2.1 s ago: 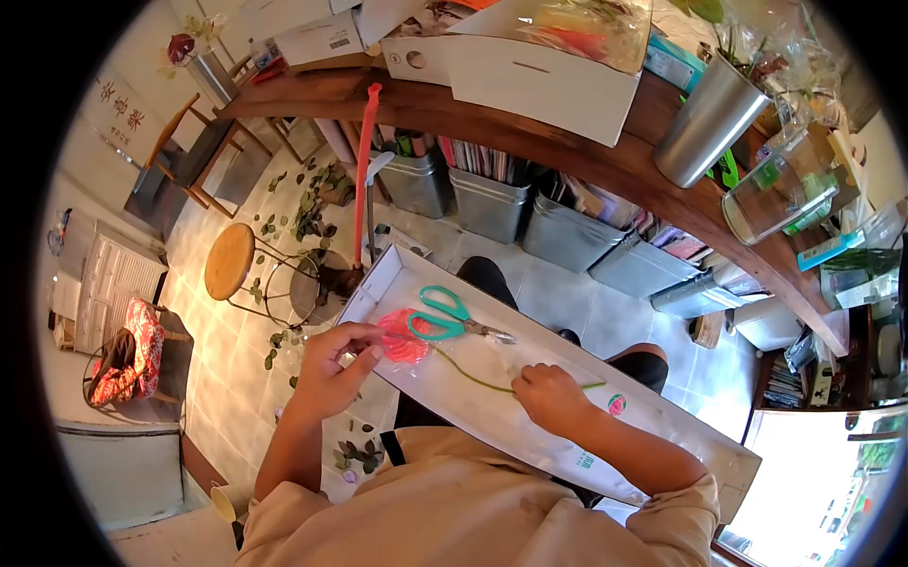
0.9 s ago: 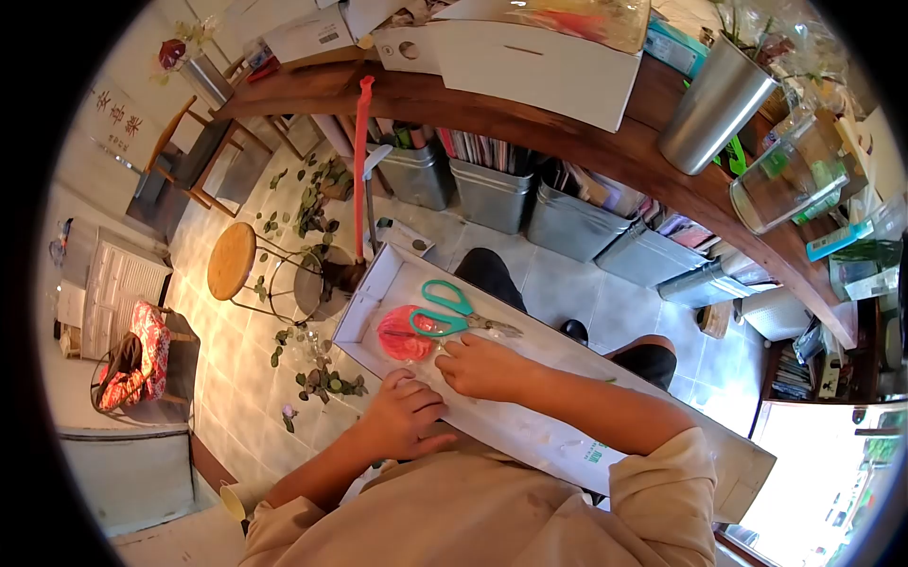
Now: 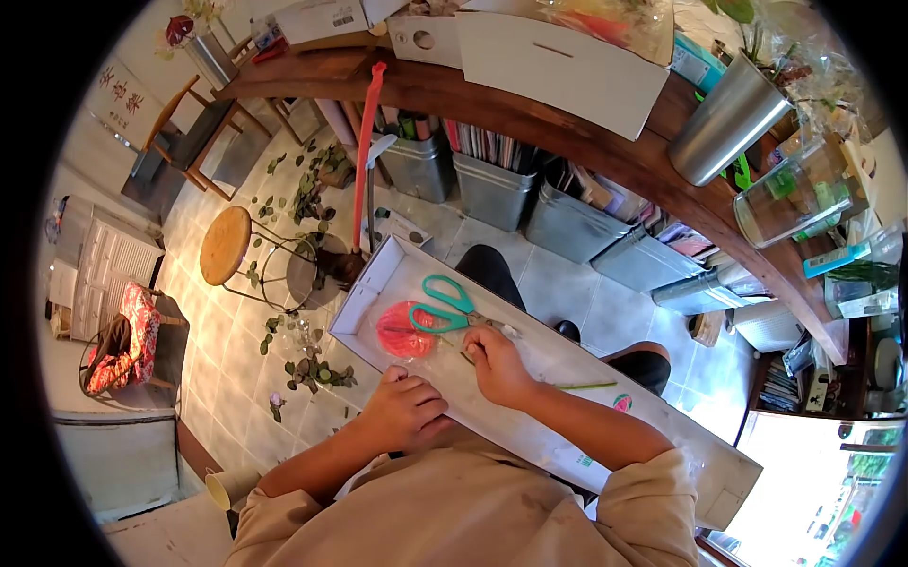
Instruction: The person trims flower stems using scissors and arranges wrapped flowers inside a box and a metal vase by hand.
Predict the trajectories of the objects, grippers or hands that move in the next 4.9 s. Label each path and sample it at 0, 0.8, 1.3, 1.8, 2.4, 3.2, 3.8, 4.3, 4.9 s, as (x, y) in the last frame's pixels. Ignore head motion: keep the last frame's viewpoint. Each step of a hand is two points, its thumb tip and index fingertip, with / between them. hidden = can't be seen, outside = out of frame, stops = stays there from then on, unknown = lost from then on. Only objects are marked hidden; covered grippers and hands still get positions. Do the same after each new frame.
red anthurium in clear wrap: (406, 330) (421, 344) (416, 343) (410, 332) (402, 344) (413, 249) outside hidden hidden
left hand: (447, 422)/(441, 413) (461, 429)/(447, 421) (458, 437)/(450, 420) (461, 370)/(459, 359) (451, 376)/(452, 368) (454, 332)/(474, 312) (715, 393)/(724, 344) unknown
right hand: (472, 346)/(468, 346) (505, 333)/(496, 338) (470, 396)/(472, 388) (493, 346)/(500, 334) (506, 348)/(505, 347) (543, 403)/(532, 387) (654, 408)/(663, 372) (725, 228)/(749, 211) (695, 154)/(748, 152)

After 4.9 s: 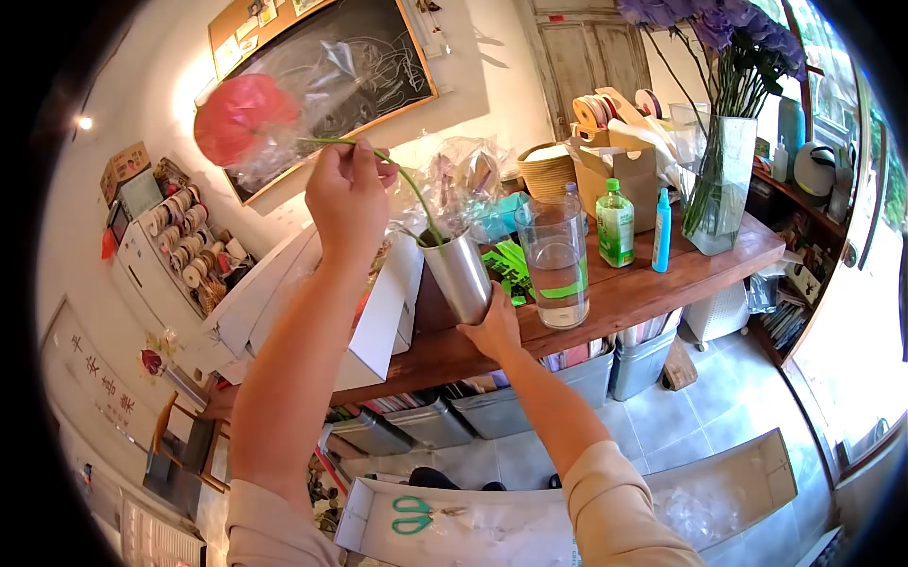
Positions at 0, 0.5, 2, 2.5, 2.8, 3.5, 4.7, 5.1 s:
red anthurium in clear wrap: (244, 120) (210, 155) (355, 219) (371, 208) (379, 209) stops
teal-handled scissors: (426, 515) (426, 515) (426, 515) (426, 515) (426, 515) (428, 514) (324, 530) (362, 502)
long white cardboard tray with logo: (553, 524) (553, 524) (553, 524) (553, 524) (553, 524) (555, 539) (558, 526) (599, 453)
left hand: (365, 140)/(373, 151) (317, 151)/(326, 158) (410, 236)/(410, 239) (433, 245)/(433, 244) (447, 384)/(442, 350) (393, 526)/(393, 514) (337, 541)/(323, 524) (385, 517)/(363, 495)
right hand: (463, 326)/(497, 280) (454, 324)/(494, 284) (455, 326)/(494, 285) (454, 327)/(493, 285) (456, 322)/(495, 279) (494, 499)/(489, 480) (679, 534)/(655, 531) (705, 488)/(682, 485)

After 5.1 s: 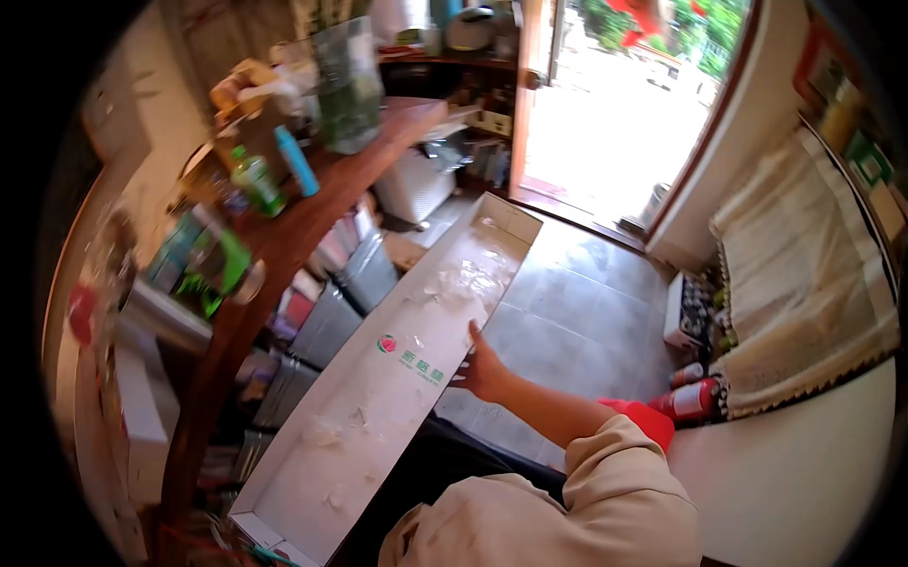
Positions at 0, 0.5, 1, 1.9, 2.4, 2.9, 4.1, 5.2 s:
teal-handled scissors: (267, 556) (344, 398) (394, 376) (392, 389) (379, 416) (409, 391) (296, 481) (143, 523)
long white cardboard tray with logo: (390, 369) (513, 333) (621, 317) (594, 320) (591, 324) (598, 317) hidden hidden
long white box of wrapped flowers: (121, 369) (121, 369) (121, 369) (121, 369) (121, 369) (121, 369) (121, 369) (104, 413)
left hand: (275, 550)/(250, 547) (371, 397)/(360, 380) (415, 388)/(410, 383) (411, 402)/(405, 398) (397, 428)/(381, 428) (424, 416)/(409, 406) (312, 483)/(295, 473) (134, 517)/(143, 504)
right hand: (464, 328)/(453, 341) (558, 329)/(561, 323) (623, 355)/(635, 363) (563, 415)/(571, 411) (540, 422)/(547, 418) (571, 407)/(579, 400) (560, 324)/(564, 308) (145, 433)/(130, 410)

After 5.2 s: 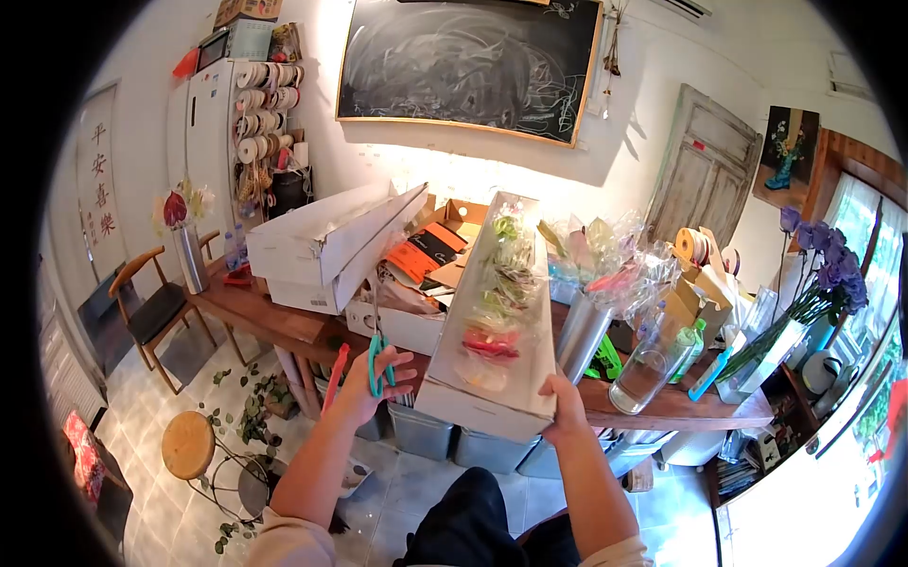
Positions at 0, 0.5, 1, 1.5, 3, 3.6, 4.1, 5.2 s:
teal-handled scissors: (379, 354) (379, 348) (245, 345) (261, 508) (452, 490) (522, 371) stops
long white box of wrapped flowers: (499, 305) (484, 337) (511, 433) (488, 553) (504, 556) (527, 563) (547, 549) (539, 561)
left hand: (388, 346)/(401, 354) (404, 342)/(405, 343) (247, 330)/(267, 324) (288, 510)/(289, 502) (469, 504)/(452, 478) (531, 391)/(516, 375) (531, 545)/(513, 530) (514, 540)/(506, 541)
right hand: (540, 390)/(527, 349) (563, 479)/(539, 414) (676, 535)/(633, 493) (656, 555)/(632, 544) (517, 534)/(527, 544) (518, 538)/(524, 544) (563, 523)/(564, 518) (561, 531)/(558, 530)

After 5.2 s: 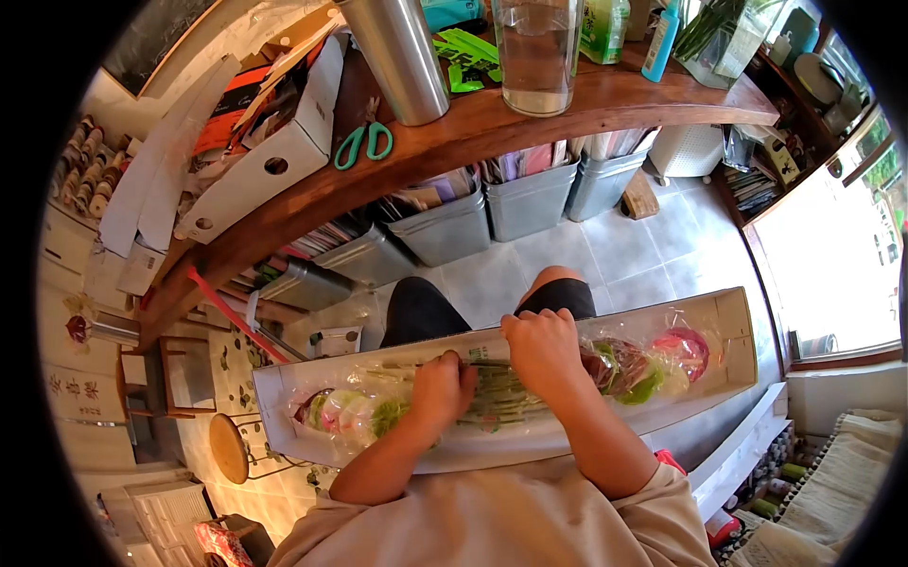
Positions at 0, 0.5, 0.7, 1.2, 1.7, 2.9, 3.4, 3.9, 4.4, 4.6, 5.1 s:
strip of clear tape: hidden hidden hidden hidden hidden hidden (374, 408) (409, 381) (432, 320) stops
left hand: (468, 369)/(458, 373) (469, 360)/(456, 365) (475, 356)/(465, 358) (464, 368)/(460, 371) (458, 391)/(450, 393) (484, 447)/(492, 445) (330, 394)/(380, 396) (355, 335)/(383, 359) (433, 335)/(429, 307) (422, 308)/(411, 291) (463, 408)/(477, 393)
right hand: (520, 336)/(515, 336) (517, 345)/(511, 339) (516, 343)/(511, 338) (516, 337)/(513, 333) (509, 340)/(507, 339) (503, 336)/(502, 335) (481, 348)/(472, 329) (436, 398)/(429, 390) (479, 341)/(480, 330) (487, 338)/(490, 329) (497, 336)/(494, 334)

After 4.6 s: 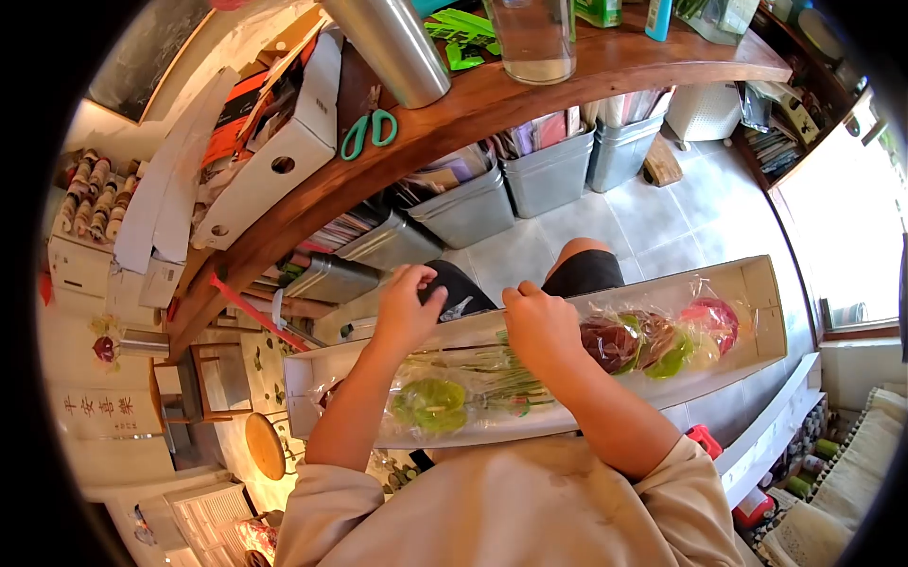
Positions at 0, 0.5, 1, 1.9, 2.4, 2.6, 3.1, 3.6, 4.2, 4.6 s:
left hand: (443, 290)/(431, 274) (491, 391)/(504, 375) (506, 410)/(515, 403) (478, 369)/(460, 372) (466, 373)/(466, 351) (445, 359)/(433, 336) (464, 404)/(458, 384) (450, 391)/(445, 380) (465, 374)/(458, 359) (480, 380)/(479, 364)
right hand: (511, 316)/(514, 307) (521, 314)/(518, 312) (520, 313)/(514, 311) (505, 322)/(500, 315) (489, 373)/(487, 351) (475, 375)/(468, 357) (490, 370)/(485, 365) (500, 376)/(497, 376) (497, 345)/(499, 340) (502, 307)/(503, 306)

